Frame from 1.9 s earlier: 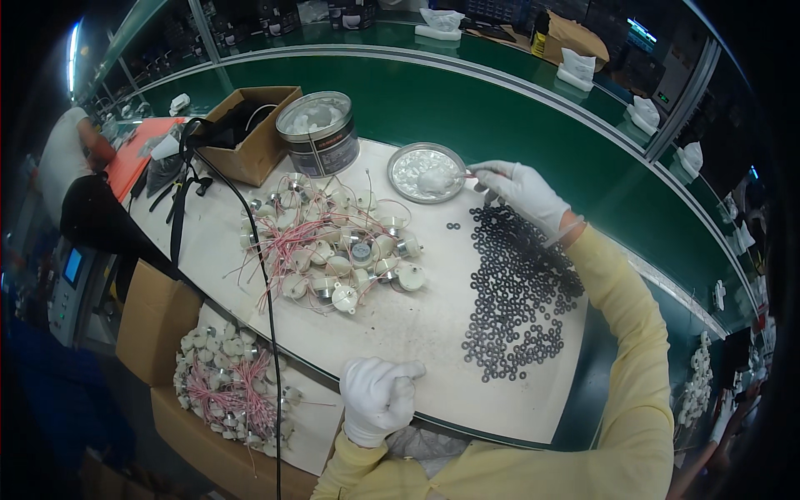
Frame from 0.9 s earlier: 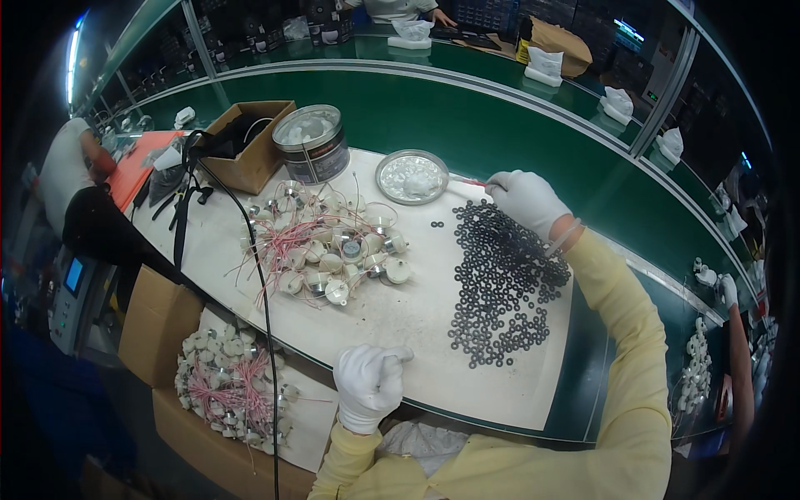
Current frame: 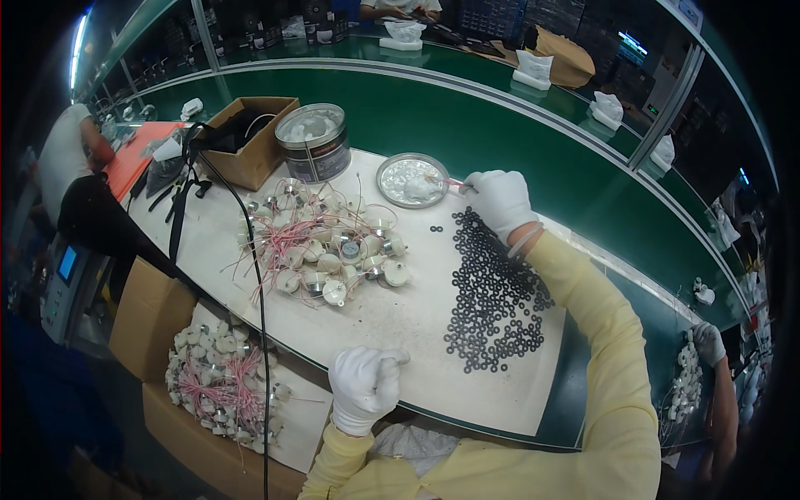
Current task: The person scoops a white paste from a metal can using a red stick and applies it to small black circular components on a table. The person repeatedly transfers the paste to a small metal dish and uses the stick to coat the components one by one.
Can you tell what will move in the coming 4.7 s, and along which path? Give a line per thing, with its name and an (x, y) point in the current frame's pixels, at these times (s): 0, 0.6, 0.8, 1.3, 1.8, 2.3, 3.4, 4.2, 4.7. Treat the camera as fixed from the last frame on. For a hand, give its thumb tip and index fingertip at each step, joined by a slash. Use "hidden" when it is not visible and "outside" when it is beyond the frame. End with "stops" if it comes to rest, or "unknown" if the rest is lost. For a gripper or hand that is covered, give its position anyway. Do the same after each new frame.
small red-handled brush: (458, 182) (450, 189) (453, 190) (462, 188) (453, 184) (449, 187) (461, 190) (470, 198) (464, 199)
right hand: (462, 190)/(471, 190) (461, 193)/(472, 193) (467, 195)/(477, 195) (471, 195)/(482, 196) (457, 192)/(459, 196) (460, 193)/(465, 194) (478, 196)/(483, 200) (485, 204)/(493, 208) (480, 205)/(488, 208)

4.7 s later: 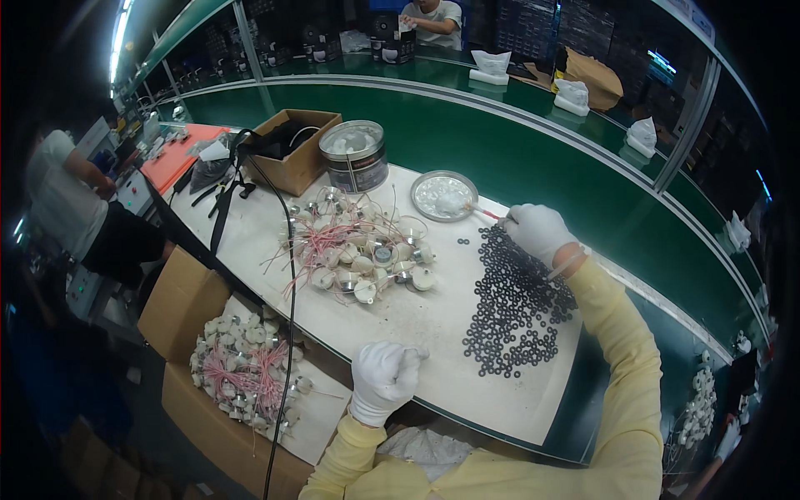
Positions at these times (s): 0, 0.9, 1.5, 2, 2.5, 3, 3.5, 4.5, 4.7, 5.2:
small red-handled brush: (489, 214) (482, 205) (489, 213) (482, 207) (496, 215) (489, 202) (501, 203) (642, 266) (624, 296) (591, 237)
left hand: (409, 350)/(415, 358) (405, 347)/(416, 354) (406, 351)/(415, 358) (406, 351)/(413, 359) (402, 349)/(415, 355) (406, 350)/(413, 357) (405, 349)/(415, 357) (40, 194)/(29, 175) (68, 212)/(52, 198) unknown
right hand: (504, 220)/(512, 224) (490, 207)/(494, 226) (500, 219)/(511, 230) (491, 211)/(495, 217) (509, 220)/(510, 221) (506, 208)/(507, 209) (523, 212)/(522, 213) (659, 290)/(661, 287) (639, 317)/(641, 308) (606, 269)/(609, 252)

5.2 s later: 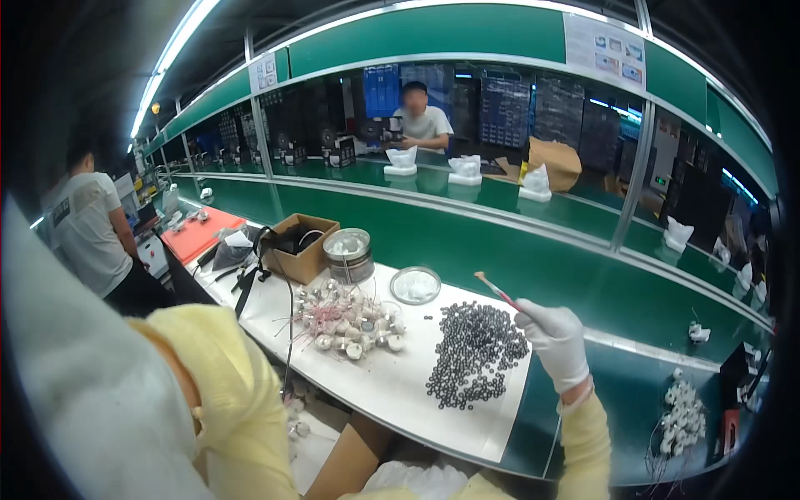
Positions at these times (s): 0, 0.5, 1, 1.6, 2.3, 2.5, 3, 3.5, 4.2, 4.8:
small red-handled brush: (504, 296) (515, 288) (530, 292) (509, 301) (503, 304) (503, 304) (490, 316) (503, 297) (444, 279) (442, 279)
left hand: (127, 229)/(102, 209) (405, 365)/(404, 330) (395, 391)/(398, 376) (404, 392)/(406, 383) (404, 392)/(406, 382) (404, 392)/(407, 383) (397, 385)/(398, 377) (398, 388)/(400, 382) (403, 393)/(405, 385) (403, 393)/(405, 385)
right hand: (520, 317)/(519, 305) (531, 313)/(529, 304) (551, 311)/(540, 294) (529, 316)/(517, 303) (523, 319)/(511, 305) (523, 320)/(510, 304) (513, 331)/(499, 317) (520, 310)/(507, 299) (454, 277)/(452, 279) (446, 271)/(451, 272)

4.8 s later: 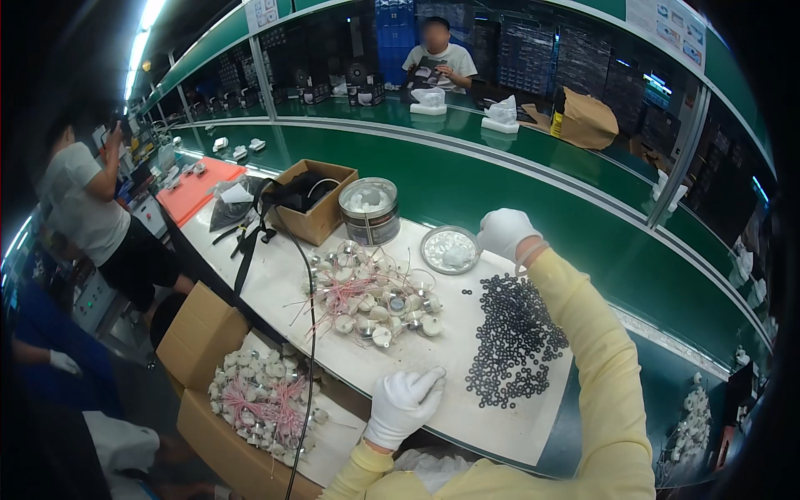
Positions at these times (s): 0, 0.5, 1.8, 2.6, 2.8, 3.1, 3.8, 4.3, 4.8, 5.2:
small red-handled brush: (479, 245) (482, 245) (478, 241) (480, 243) (480, 246) (477, 246) (471, 218) (548, 260) (627, 403) (624, 401)
left hand: (437, 382)/(440, 374) (437, 382)/(439, 374) (437, 381)/(440, 374) (437, 381)/(439, 374) (436, 382)/(438, 374) (426, 384)/(430, 374) (419, 376)/(422, 365) (416, 379)/(402, 359) (400, 377)/(398, 368) (396, 381)/(393, 372)
right hand: (484, 236)/(488, 237) (485, 226)/(489, 232) (497, 242)/(486, 243) (495, 243)/(486, 245) (497, 244)/(489, 246) (483, 250)/(488, 250) (480, 218)/(473, 215) (575, 281)/(557, 260) (637, 433)/(635, 414) (637, 430)/(634, 411)

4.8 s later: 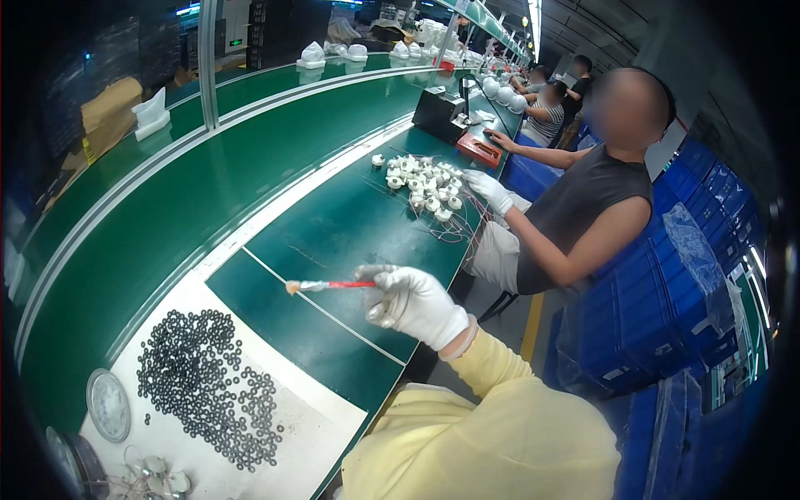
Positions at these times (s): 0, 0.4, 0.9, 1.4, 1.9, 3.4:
small red-handled brush: (338, 285) (334, 287) (200, 325) (112, 363) (119, 383) (81, 389)
left hand: outside outside (256, 493)/(241, 490) (257, 491)/(243, 487) (259, 491)/(244, 487) (244, 488)/(238, 487)
right hand: (387, 282)/(360, 277) (383, 281)/(354, 276) (236, 308)/(207, 306) (111, 351)/(111, 351) (125, 368)/(122, 375) (72, 384)/(73, 376)

